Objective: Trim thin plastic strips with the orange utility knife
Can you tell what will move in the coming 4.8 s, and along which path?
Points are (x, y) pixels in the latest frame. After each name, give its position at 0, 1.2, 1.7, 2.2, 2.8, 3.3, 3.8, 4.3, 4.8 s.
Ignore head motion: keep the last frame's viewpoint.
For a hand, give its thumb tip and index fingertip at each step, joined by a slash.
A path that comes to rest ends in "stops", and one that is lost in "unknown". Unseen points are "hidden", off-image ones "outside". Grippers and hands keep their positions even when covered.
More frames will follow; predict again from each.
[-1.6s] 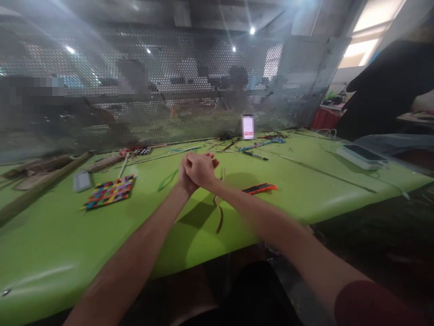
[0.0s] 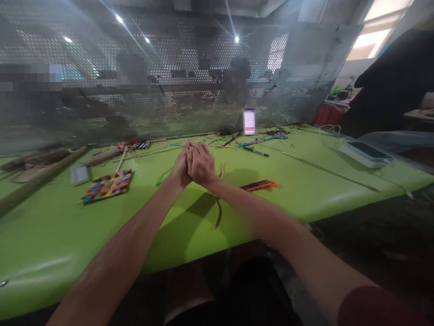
right hand: (186, 150)/(185, 150) (177, 156)/(178, 158) unknown

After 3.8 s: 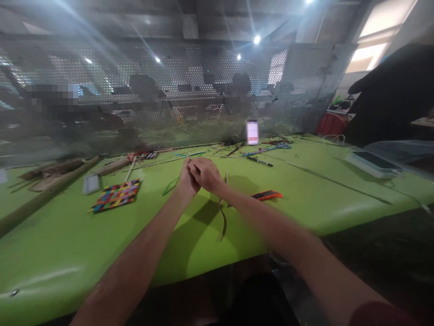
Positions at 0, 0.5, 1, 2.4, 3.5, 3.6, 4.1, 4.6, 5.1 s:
left hand: (190, 154)/(198, 159) (187, 154)/(199, 157) (195, 151)/(208, 155) (198, 157)/(202, 158) (188, 157)/(198, 157) (189, 154)/(204, 153) (191, 153)/(205, 155) (202, 158)/(213, 156) (193, 152)/(203, 155)

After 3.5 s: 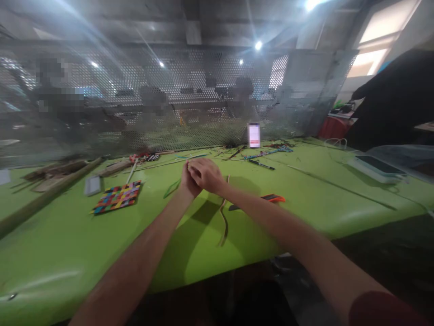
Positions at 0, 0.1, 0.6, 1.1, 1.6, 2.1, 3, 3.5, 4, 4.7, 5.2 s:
left hand: (190, 159)/(200, 159) (190, 157)/(206, 156) (192, 156)/(207, 158) (204, 161)/(215, 159) (195, 154)/(205, 157) (200, 166)/(204, 161) (188, 155)/(201, 160) (197, 157)/(206, 155) (202, 164)/(203, 157) (193, 152)/(212, 154) unknown
right hand: (191, 166)/(189, 165) (189, 169)/(189, 168) (188, 173)/(191, 177) (187, 169)/(186, 175) (193, 165)/(197, 169) (189, 170)/(193, 172) (198, 158)/(198, 167) (199, 161)/(192, 154) (196, 166)/(188, 164) (189, 170)/(198, 173) unknown

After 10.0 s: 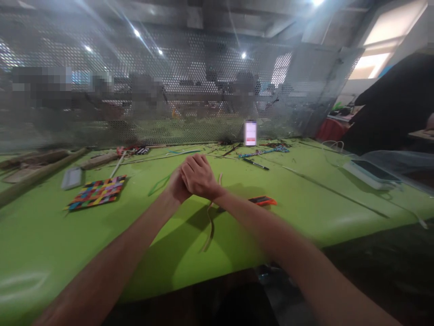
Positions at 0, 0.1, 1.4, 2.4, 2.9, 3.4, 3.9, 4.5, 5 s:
right hand: (179, 170)/(184, 173) (181, 167)/(185, 171) (183, 159)/(184, 168) (189, 164)/(182, 153) (188, 164)/(182, 158) (184, 164)/(184, 163) (178, 165)/(183, 173) unknown

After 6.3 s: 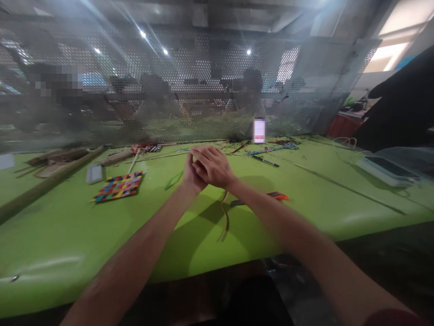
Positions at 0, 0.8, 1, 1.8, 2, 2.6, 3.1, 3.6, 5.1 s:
left hand: (194, 147)/(209, 147) (199, 147)/(214, 152) (198, 149)/(215, 150) (198, 147)/(212, 145) (204, 150)/(215, 149) unknown
right hand: (195, 163)/(190, 155) (191, 162)/(192, 168) unknown

